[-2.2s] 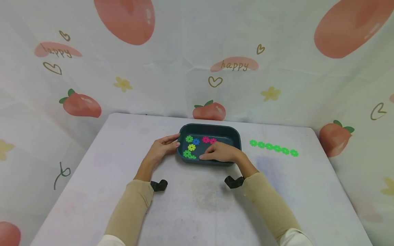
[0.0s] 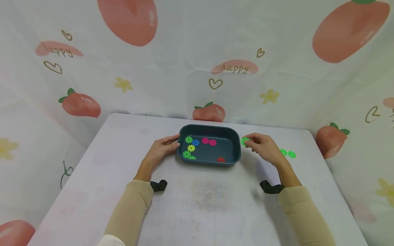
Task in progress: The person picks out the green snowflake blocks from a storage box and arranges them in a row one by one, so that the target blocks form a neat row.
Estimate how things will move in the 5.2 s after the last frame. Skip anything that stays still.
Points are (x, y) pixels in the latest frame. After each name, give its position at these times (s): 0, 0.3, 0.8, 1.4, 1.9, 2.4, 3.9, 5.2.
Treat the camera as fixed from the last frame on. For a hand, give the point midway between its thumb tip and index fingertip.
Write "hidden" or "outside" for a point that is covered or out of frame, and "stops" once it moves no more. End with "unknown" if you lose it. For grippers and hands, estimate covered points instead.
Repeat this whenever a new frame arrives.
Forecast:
green snowflake block: (245, 141) (252, 143) (269, 142) (289, 144) (300, 151) (301, 154) hidden (300, 156)
right hand: (243, 142) (251, 143) (269, 141) (290, 142) (303, 148) (304, 152) (271, 138) (226, 135)

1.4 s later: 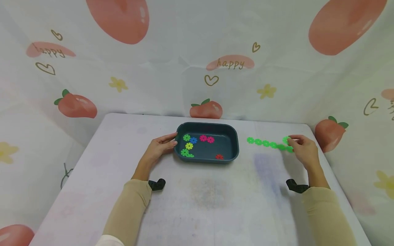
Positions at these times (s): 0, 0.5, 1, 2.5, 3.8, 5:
green snowflake block: (287, 140) (298, 147) (299, 149) hidden (298, 151) (298, 151)
right hand: (289, 138) (302, 143) (303, 147) (269, 134) (223, 132) (190, 150)

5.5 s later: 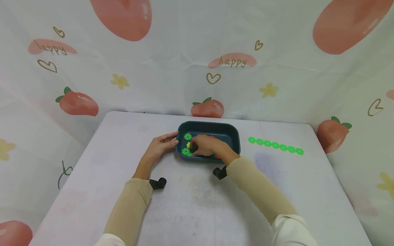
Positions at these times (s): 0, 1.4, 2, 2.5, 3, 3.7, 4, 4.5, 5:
green snowflake block: (190, 154) (190, 155) (194, 139) (209, 129) (228, 125) (246, 127) (248, 133) (245, 137) (244, 137)
right hand: (188, 154) (187, 157) (192, 140) (208, 129) (227, 124) (247, 125) (248, 130) (244, 134) (244, 135)

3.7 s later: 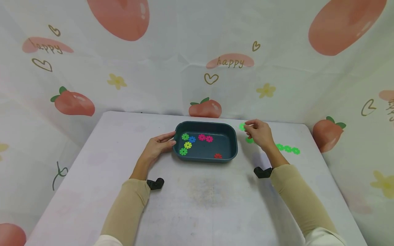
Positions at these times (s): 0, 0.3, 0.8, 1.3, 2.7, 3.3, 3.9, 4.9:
green snowflake block: (243, 127) (245, 133) (242, 137) (242, 137) hidden hidden (242, 137) (242, 137)
right hand: (244, 125) (246, 130) (242, 134) (241, 135) (228, 125) unknown

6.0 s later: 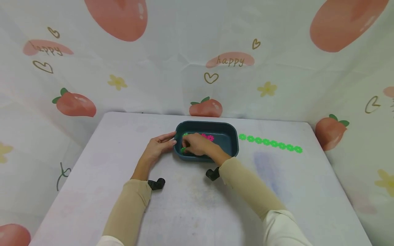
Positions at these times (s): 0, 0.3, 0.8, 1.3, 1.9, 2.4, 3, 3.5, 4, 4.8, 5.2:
green snowflake block: (183, 150) (186, 148) (193, 142) (210, 133) (228, 132) (247, 129) (266, 133) (290, 138) (309, 146) (308, 151) (307, 150)
right hand: (182, 151) (184, 149) (191, 142) (209, 133) (228, 130) (247, 129) (268, 133) (292, 138) (312, 146) stops

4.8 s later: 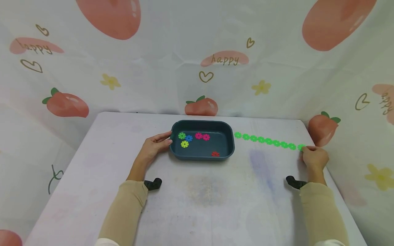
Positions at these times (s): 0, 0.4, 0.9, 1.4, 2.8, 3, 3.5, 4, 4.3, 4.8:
right hand: (306, 149) (305, 146) (288, 129) (267, 126) (215, 127) (209, 126) (192, 128) (183, 134) (181, 134) (179, 135)

